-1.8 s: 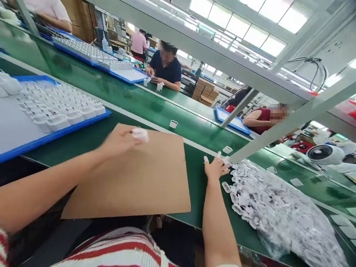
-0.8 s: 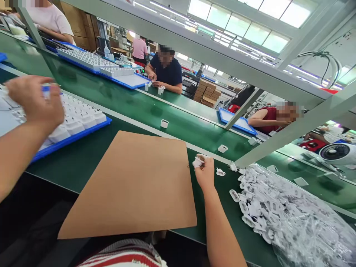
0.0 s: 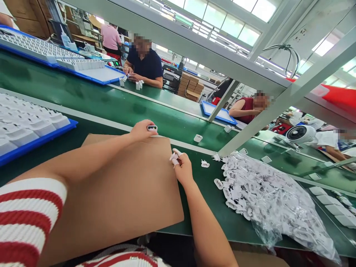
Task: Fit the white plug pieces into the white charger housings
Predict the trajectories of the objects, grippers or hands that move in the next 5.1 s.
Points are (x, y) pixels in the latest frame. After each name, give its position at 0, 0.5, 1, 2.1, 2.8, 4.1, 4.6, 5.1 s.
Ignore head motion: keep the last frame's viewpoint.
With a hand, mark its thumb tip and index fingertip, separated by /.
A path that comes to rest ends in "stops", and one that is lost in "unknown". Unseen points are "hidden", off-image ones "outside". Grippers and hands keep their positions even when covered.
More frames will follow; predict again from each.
white charger housing: (152, 128) (152, 183) (144, 175) (143, 175) (142, 176) (53, 231) hidden hidden
white plug piece: (175, 158) (171, 161) (164, 168) (165, 168) (164, 168) (130, 157) hidden hidden
white plug piece: (205, 164) (205, 164) (205, 164) (205, 164) (205, 164) hidden (195, 159) (189, 155)
left hand: (156, 133)/(153, 127) (164, 178)/(163, 167) (162, 176)/(162, 170) (163, 177)/(162, 171) (163, 177)/(161, 171) (131, 165)/(128, 159) unknown
right hand: (173, 160)/(172, 151) (171, 163)/(172, 154) (168, 169)/(161, 160) (167, 169)/(163, 163) (168, 172)/(162, 166) (190, 158)/(197, 151) (193, 158)/(195, 155) (188, 156)/(189, 152)

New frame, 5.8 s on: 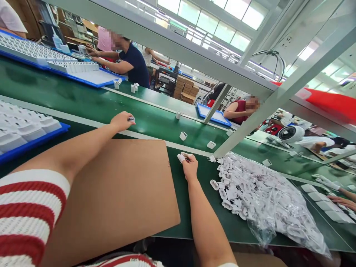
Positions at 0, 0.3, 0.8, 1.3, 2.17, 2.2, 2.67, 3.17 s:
white charger housing: (131, 119) (151, 163) (156, 172) (159, 173) stops
white plug piece: (182, 157) (181, 163) (161, 172) (155, 171) (152, 173) stops
left hand: (139, 124)/(134, 121) (154, 165)/(154, 159) (157, 181)/(157, 172) (157, 180)/(157, 175) (158, 181)/(157, 176) stops
right hand: (181, 155)/(181, 153) (178, 157)/(178, 156) (164, 170)/(166, 162) (160, 169)/(162, 165) (159, 171)/(160, 165) (159, 172)/(160, 165) (163, 176)/(155, 172) (164, 176)/(156, 174)

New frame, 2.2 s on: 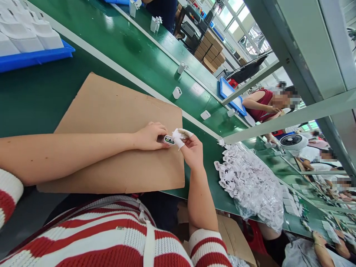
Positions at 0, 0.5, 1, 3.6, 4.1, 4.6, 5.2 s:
white charger housing: (177, 93) (177, 93) (177, 93) (154, 69) (167, 104) (159, 120) (159, 120)
white charger housing: (205, 115) (205, 115) (205, 115) (205, 115) (184, 109) (188, 144) (178, 145)
white plug piece: hidden hidden hidden (196, 136) (199, 136) (195, 138) (186, 146)
left hand: (170, 147)/(168, 142) (170, 147)/(168, 142) (170, 147)/(167, 143) (166, 81)/(162, 64) (177, 115)/(173, 108) (181, 145)/(179, 137) (178, 152)/(177, 147)
right hand: (177, 139)/(178, 132) (177, 144)/(170, 137) (178, 143)/(170, 140) (196, 145)/(192, 134) (198, 136)/(197, 132) (195, 138)/(195, 133) (185, 146)/(183, 141)

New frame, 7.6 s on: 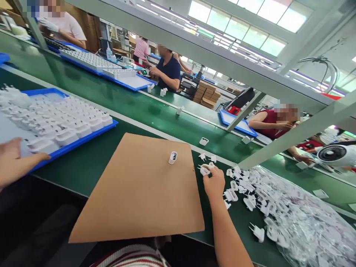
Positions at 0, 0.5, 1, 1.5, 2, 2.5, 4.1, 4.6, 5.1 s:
white charger housing: (173, 157) (173, 157) (173, 157) (173, 157) (173, 157) (173, 157) (173, 157) (173, 157) (184, 168)
white charger housing: (204, 141) (204, 141) (212, 136) (194, 175) (190, 175) (188, 175) hidden hidden hidden
white plug piece: (205, 171) (208, 166) (212, 164) (195, 172) (191, 172) (191, 174) hidden hidden hidden
white plug piece: hidden hidden hidden hidden hidden hidden (207, 167) (205, 168) (198, 171)
right hand: (206, 171)/(204, 167) (208, 162)/(206, 162) (213, 161)/(211, 160) (199, 173)/(193, 166) (195, 177)/(188, 174) (197, 178)/(188, 171) (207, 172)/(205, 164) (205, 166)/(202, 164) (198, 168)/(197, 165)

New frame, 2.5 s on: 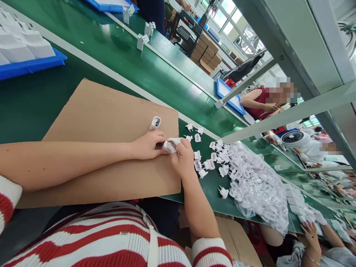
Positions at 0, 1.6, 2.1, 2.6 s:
white charger housing: (156, 123) (156, 123) (156, 123) (164, 138)
white plug piece: hidden (189, 139) (187, 141) (180, 143)
right hand: (177, 150)/(168, 142) (188, 144)/(188, 136) (189, 138)/(185, 136) (180, 140)/(180, 137)

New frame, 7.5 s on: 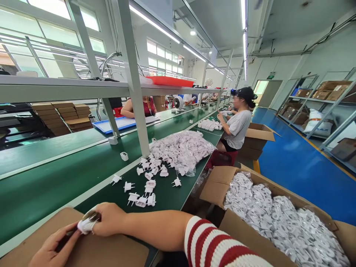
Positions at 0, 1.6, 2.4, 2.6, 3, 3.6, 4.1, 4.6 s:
white plug piece: (87, 224) hidden (95, 231) (98, 232) (102, 225) (99, 224) (100, 221) (77, 254)
white charger housing: (124, 156) (124, 156) (124, 156) (124, 156) (124, 156) (49, 212) outside (75, 263)

